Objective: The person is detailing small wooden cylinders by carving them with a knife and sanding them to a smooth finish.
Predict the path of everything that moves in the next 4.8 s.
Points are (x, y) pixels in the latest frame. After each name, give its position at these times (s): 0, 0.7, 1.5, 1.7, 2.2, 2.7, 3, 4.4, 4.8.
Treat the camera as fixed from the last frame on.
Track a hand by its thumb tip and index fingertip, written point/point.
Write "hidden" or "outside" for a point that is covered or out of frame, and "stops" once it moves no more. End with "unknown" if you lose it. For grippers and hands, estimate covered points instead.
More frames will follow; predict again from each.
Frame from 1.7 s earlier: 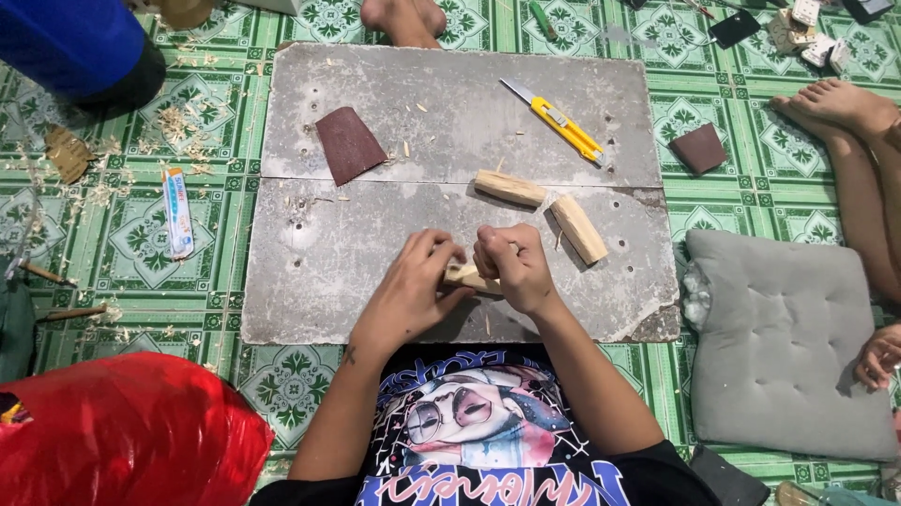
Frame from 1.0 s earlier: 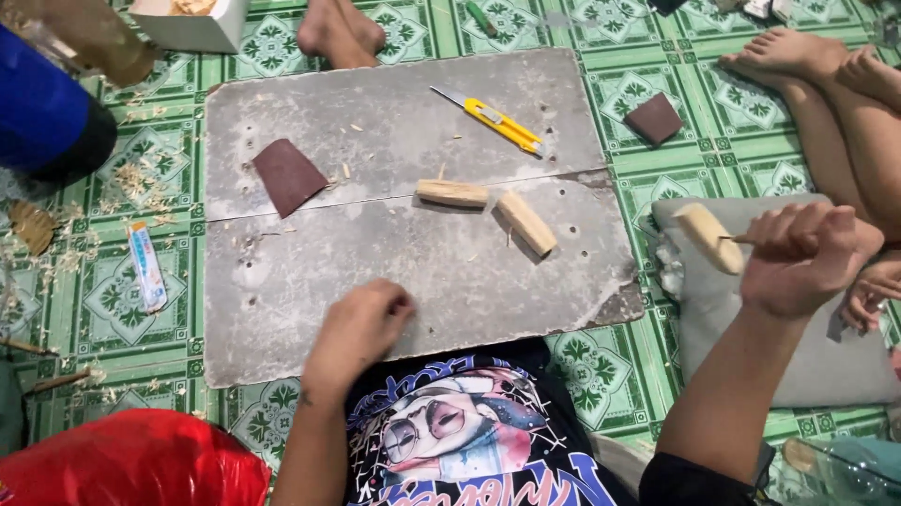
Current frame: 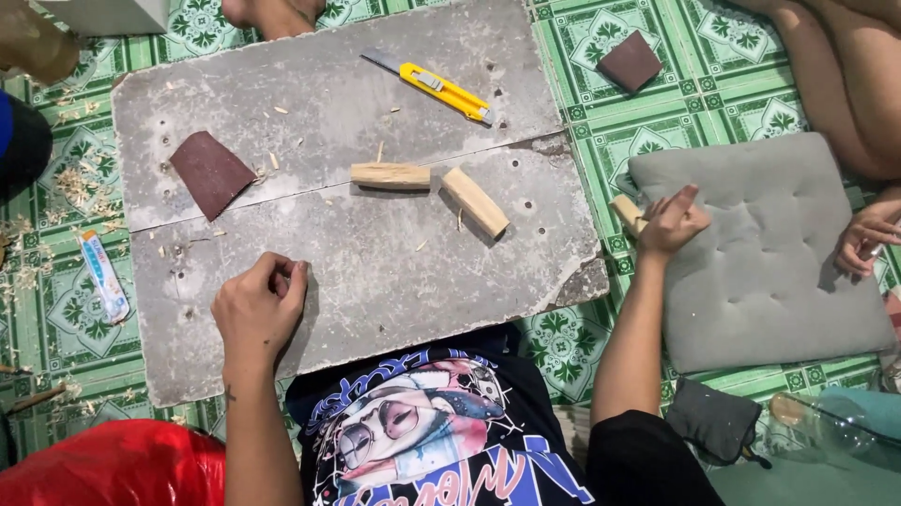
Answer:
small tapered carved wooden piece: (629, 215) (625, 221) hidden hidden hidden hidden hidden hidden (668, 176)
wooden-handled carving tool: (643, 218) (638, 224) hidden hidden hidden hidden hidden hidden (699, 172)
right hand: (697, 189)/(654, 225) (641, 202)/(659, 206) (632, 194)/(614, 221) (639, 190)/(619, 220) (664, 202)/(636, 224) (646, 200)/(620, 226) (648, 190)/(626, 226) (636, 201)/(619, 233) (784, 125)/(740, 180)

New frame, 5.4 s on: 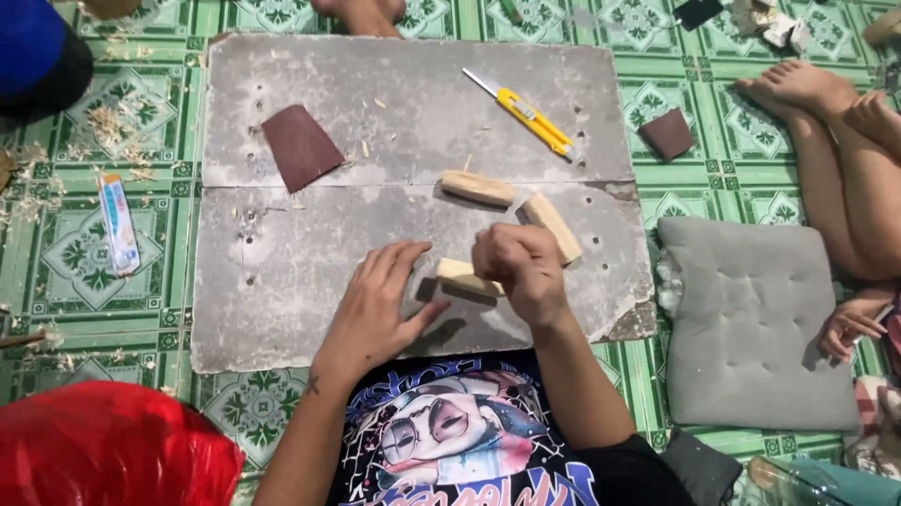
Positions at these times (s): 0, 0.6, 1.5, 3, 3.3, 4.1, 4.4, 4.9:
small tapered carved wooden piece: (467, 277) (447, 292) (438, 290) (442, 293) (441, 293) (456, 290) stops
wooden-handled carving tool: hidden hidden hidden hidden hidden (510, 287) (490, 285) (460, 283)
left hand: (442, 303)/(433, 244) (455, 309)/(451, 279) (454, 305)/(444, 285) (453, 307)/(451, 285) (452, 306)/(452, 284) (461, 307)/(452, 281) stops
right hand: (496, 245)/(510, 281) (449, 258)/(475, 293) (442, 266)/(467, 305) (451, 264)/(472, 318) (448, 271)/(465, 318) (564, 264)/(549, 297) (512, 252)/(516, 289) (476, 239)/(491, 283)

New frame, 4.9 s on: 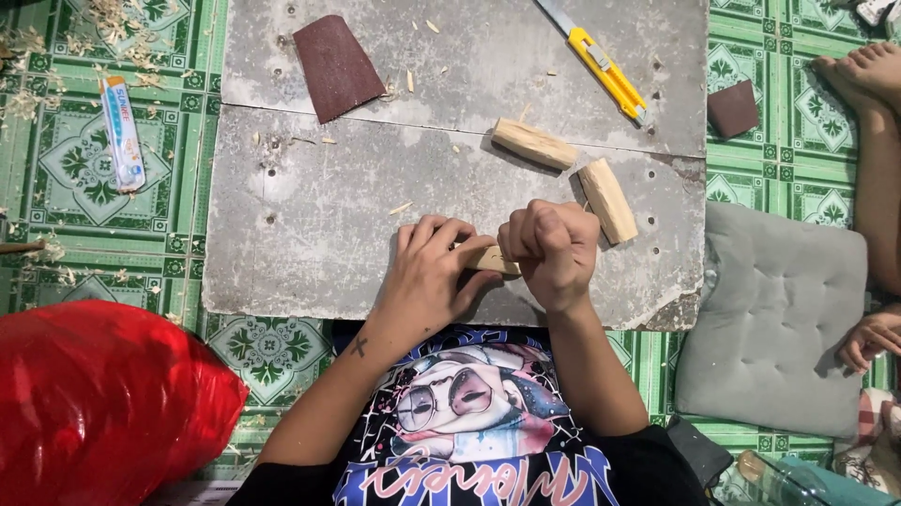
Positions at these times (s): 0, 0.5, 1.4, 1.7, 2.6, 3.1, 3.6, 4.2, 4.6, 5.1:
wooden-handled carving tool: (510, 259) hidden hidden (497, 253) (507, 246) (499, 241) (498, 241) hidden hidden hidden
left hand: (494, 276)/(492, 245) (493, 276)/(490, 244) (495, 275)/(485, 252) (494, 276)/(488, 243) (500, 290)/(479, 194) (502, 294)/(484, 196) (500, 293)/(484, 198) (495, 295)/(485, 198) stops
right hand: (541, 211)/(544, 263) (527, 206)/(533, 257) (510, 213)/(515, 265) (532, 212)/(524, 261) (561, 222)/(562, 273) (544, 203)/(544, 259) (548, 204)/(548, 258) (526, 212)/(530, 270) (526, 208)/(530, 266) (529, 206)/(533, 263)

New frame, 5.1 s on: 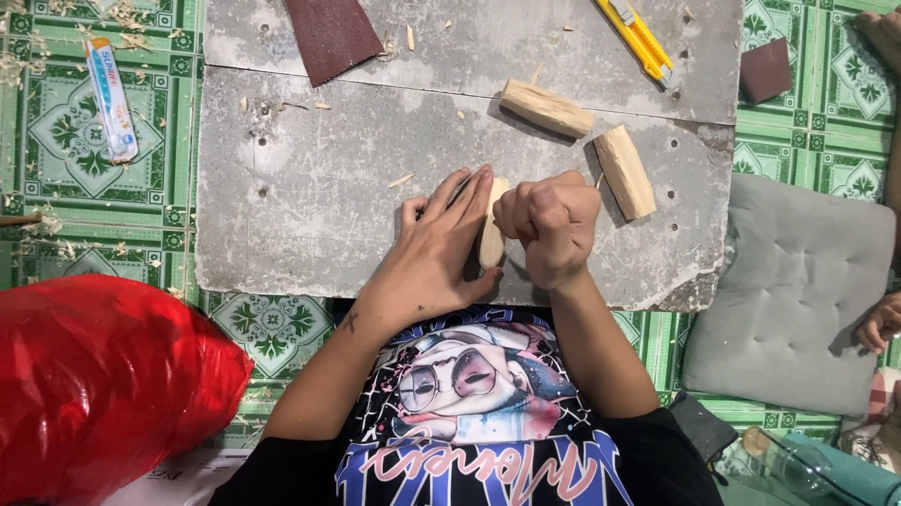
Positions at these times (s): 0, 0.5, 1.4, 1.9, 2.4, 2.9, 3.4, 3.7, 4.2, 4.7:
small tapered carved wooden piece: (491, 228) (493, 229) (491, 227) (484, 243) (492, 258) stops
wooden-handled carving tool: hidden hidden hidden (485, 209) (491, 212) (510, 213) stops
thick wooden cylinder: (624, 173) (624, 173) (624, 173) (624, 173) (624, 173) (625, 173) (755, 177) (636, 220) (654, 209) (589, 216)
left hand: (493, 277)/(488, 174) (495, 277)/(489, 176) (501, 279)/(491, 175) (472, 214)/(494, 200) (511, 232)/(514, 209) (522, 221)/(528, 200) (519, 222)/(531, 194) (515, 232)/(531, 199) stops
right hand: (539, 183)/(540, 246) (530, 174)/(535, 240) (528, 173)/(532, 239) (515, 172)/(511, 240) (500, 182)/(442, 148) (609, 183)/(669, 128) (734, 225)/(779, 201) (660, 276)/(684, 249) (653, 278)/(696, 222) (628, 273)/(654, 263)

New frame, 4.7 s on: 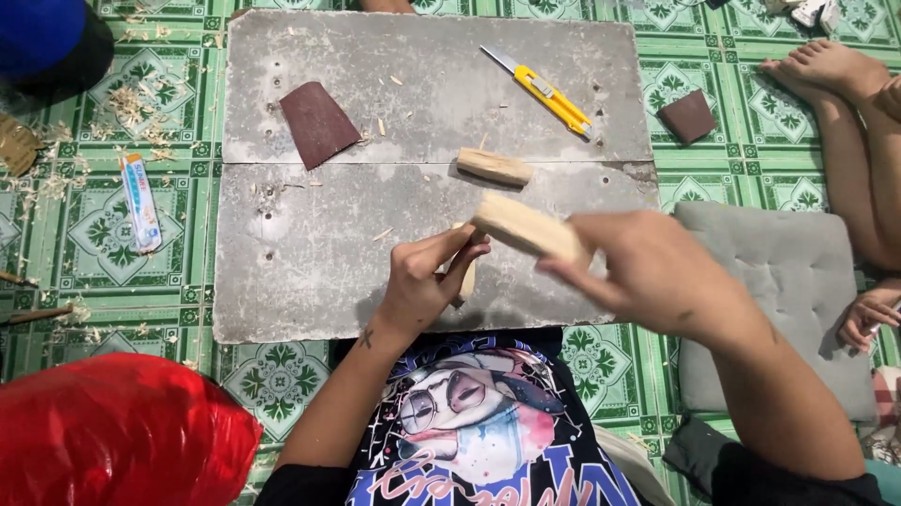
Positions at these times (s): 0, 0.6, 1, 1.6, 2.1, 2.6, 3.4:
thick wooden cylinder: (531, 232) (511, 234) (552, 204) (566, 189) (512, 226) (597, 189) (531, 226)
right hand: (558, 258)/(579, 251) (546, 255)/(560, 252) (572, 251)/(575, 245) (578, 249)/(583, 249) (559, 249)/(569, 267) (592, 240)/(604, 239) (515, 250)/(530, 198)

